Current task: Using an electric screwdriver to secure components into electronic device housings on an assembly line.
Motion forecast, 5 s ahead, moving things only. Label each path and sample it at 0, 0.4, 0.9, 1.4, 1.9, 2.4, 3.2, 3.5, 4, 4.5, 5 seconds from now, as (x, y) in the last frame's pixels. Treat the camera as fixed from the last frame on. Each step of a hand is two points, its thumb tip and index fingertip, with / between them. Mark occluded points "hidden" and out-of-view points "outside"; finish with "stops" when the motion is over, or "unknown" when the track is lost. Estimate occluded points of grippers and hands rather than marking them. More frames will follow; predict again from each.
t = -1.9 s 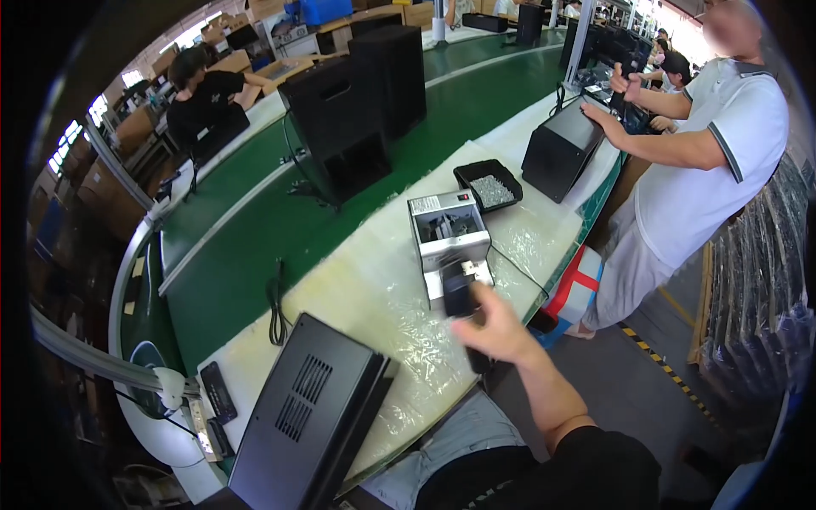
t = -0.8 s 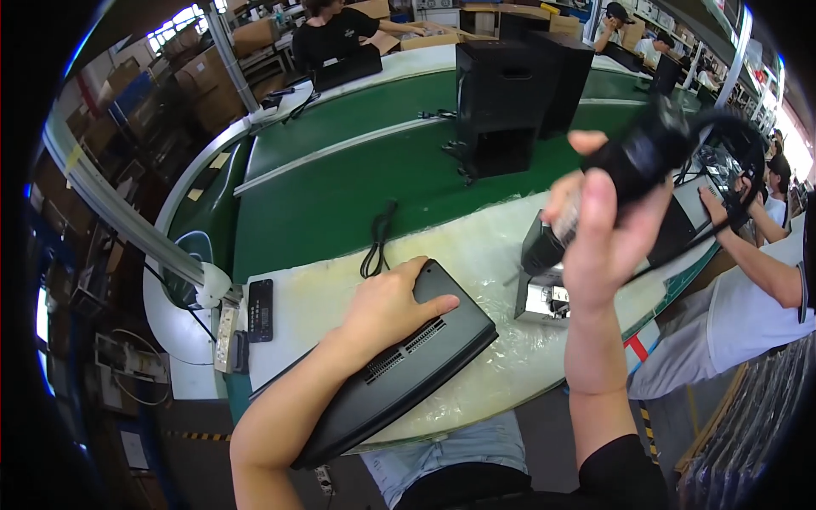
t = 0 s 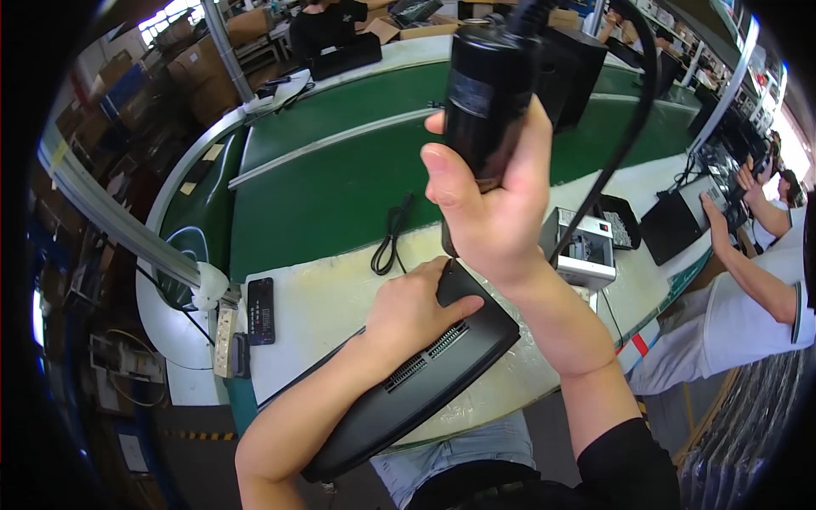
black electric screwdriver: (482, 127) (461, 131) (656, 252) (663, 274) (296, 255) (248, 268) (592, 229) (679, 285) (627, 249) (648, 267) (632, 253)
black vented speaker housing: (408, 370) (409, 376) (430, 379) (400, 371) (372, 399) (371, 401) (389, 381) (373, 366) (326, 372) (470, 318) (542, 350)
left hand: (480, 305)/(444, 264) (477, 307)/(442, 266) (463, 299)/(436, 258) (368, 365)/(346, 331) (378, 371)/(349, 344) (378, 371)/(350, 342) (361, 367)/(337, 340) (226, 369)/(258, 369) (157, 328)/(181, 311) (457, 214)/(424, 160) (504, 259)/(488, 184)
right hand: (427, 149)/(484, 82) (410, 162)/(479, 80) (634, 245)/(676, 225) (662, 276)/(673, 242) (239, 319)/(302, 143) (229, 327)/(242, 205) (523, 267)/(533, 168) (672, 279)/(690, 258) (612, 259)/(650, 235) (632, 268)/(659, 247) (607, 257)/(645, 230)

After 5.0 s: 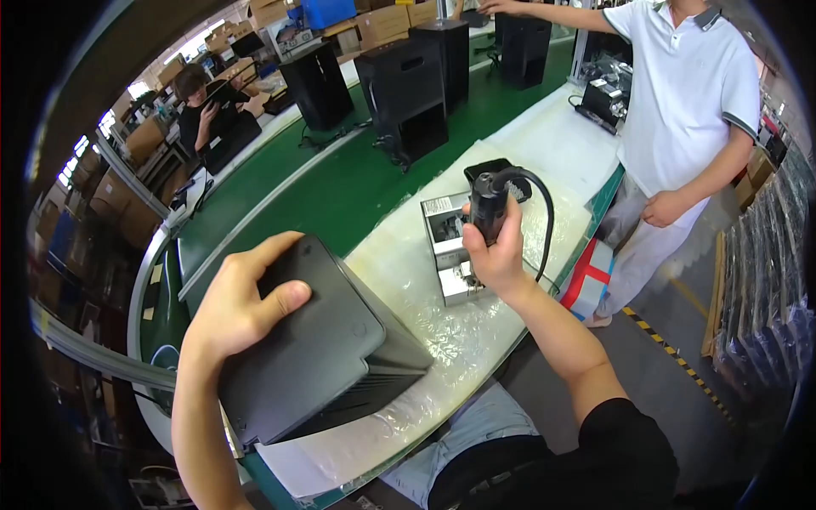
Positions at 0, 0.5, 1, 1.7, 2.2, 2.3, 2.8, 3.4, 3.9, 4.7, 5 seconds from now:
black electric screwdriver: (486, 214) (392, 12) (181, 83) (165, 98) (565, 226) (533, 221) (489, 227) (528, 223) (257, 204) (211, 238) (201, 245)
black vented speaker housing: (319, 351) (300, 353) (305, 356) (305, 357) (307, 356) (290, 372) (291, 353) (330, 332) (334, 336) stops
left hand: (306, 292)/(292, 239) (318, 296)/(308, 241) (322, 297)/(305, 247) (317, 291)/(305, 251) (199, 350)/(227, 350) (181, 370)/(206, 370) (199, 347)/(217, 347) (300, 303)/(281, 293) (313, 345)/(296, 334) stops
right hand: (461, 230)/(490, 187) outside (117, 43)/outside (110, 91)/(155, 33) (552, 223)/(574, 196) (520, 224)/(547, 198) (469, 248)/(503, 205) (516, 238)/(537, 202) (241, 224)/(263, 160) (197, 268)/(202, 202) (196, 282)/(199, 209)

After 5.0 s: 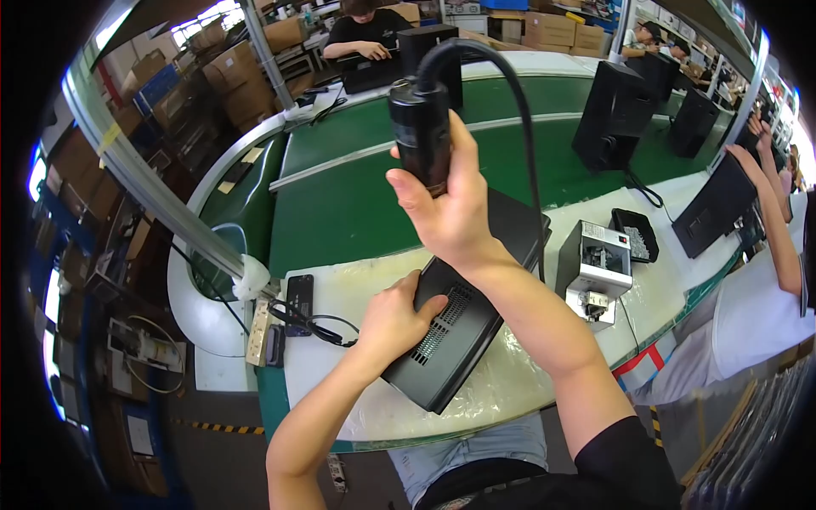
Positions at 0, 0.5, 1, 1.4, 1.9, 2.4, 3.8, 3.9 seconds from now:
black electric screwdriver: (421, 143) (449, 120) (658, 274) (642, 292) (350, 263) (327, 259) (642, 301) (628, 305)
black vented speaker housing: (462, 306) (478, 307) (459, 296) (459, 304) (449, 333) (462, 305) stops
left hand: (446, 299)/(423, 281) (421, 300)/(418, 278) (377, 349)/(350, 325) (392, 355)/(366, 335) (404, 355)/(378, 335) (400, 360)/(374, 340) (397, 355)/(374, 332) (396, 356)/(373, 333)
right hand: (390, 176)/(437, 107) (418, 150)/(488, 81) (645, 270)/(673, 255) (656, 295)/(658, 251) (327, 307)/(366, 203) (299, 319)/(323, 227) (677, 308)/(657, 245) (669, 312)/(646, 236)

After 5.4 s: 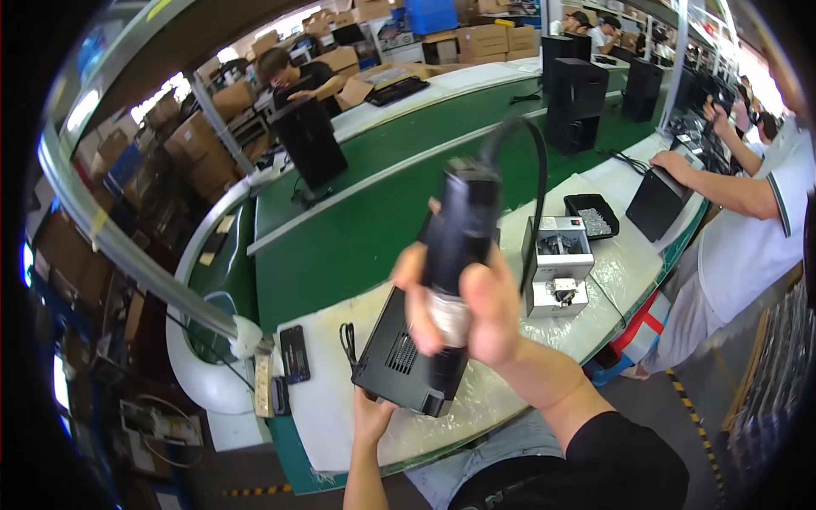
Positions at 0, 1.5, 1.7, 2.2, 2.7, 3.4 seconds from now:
black electric screwdriver: (456, 268) (495, 364) (498, 367) (495, 358) (501, 293) (501, 293)
black vented speaker housing: (408, 338) (422, 148) stops
left hand: (409, 399)/(377, 364) (381, 137)/(381, 132) (398, 242)/(403, 230) (367, 454)/(386, 444) stops
right hand: (467, 278)/(434, 210) (478, 363)/(467, 361) (480, 364)/(471, 365) (479, 346)/(480, 344) (400, 316)/(400, 296) (358, 363)/(359, 361)

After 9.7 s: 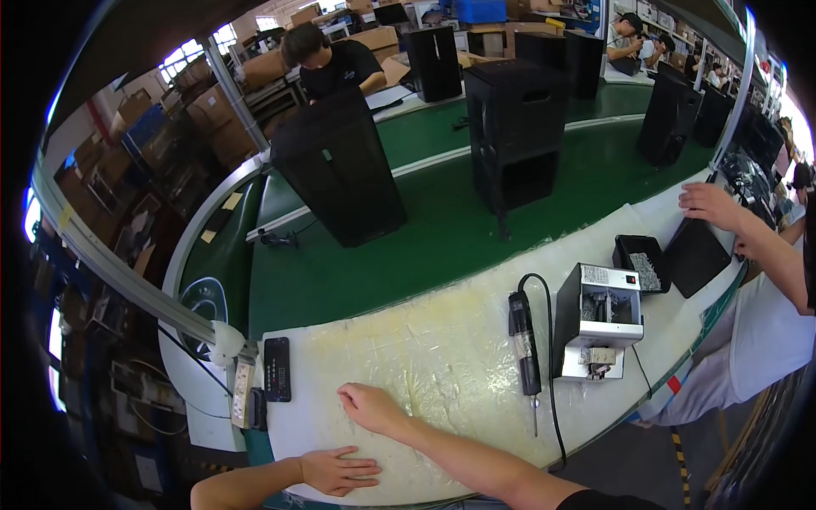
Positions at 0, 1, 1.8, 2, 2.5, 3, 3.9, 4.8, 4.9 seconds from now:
black electric screwdriver: (525, 346) (525, 346) (525, 346) (525, 346) (525, 346) (520, 324) (692, 347) (721, 293) (657, 326)
black vented speaker housing: (340, 170) (357, 166) (383, 251) (348, 259) (322, 412) (356, 431) (403, 447) (408, 442) (409, 441)
left hand: (352, 489)/(378, 483) (315, 145)/(307, 113) (406, 187)/(382, 216) (277, 225)/(278, 247) (247, 452)/(270, 444) (250, 436)/(269, 446) (454, 415)/(441, 371) (460, 409)/(450, 366) (463, 411)/(449, 369)

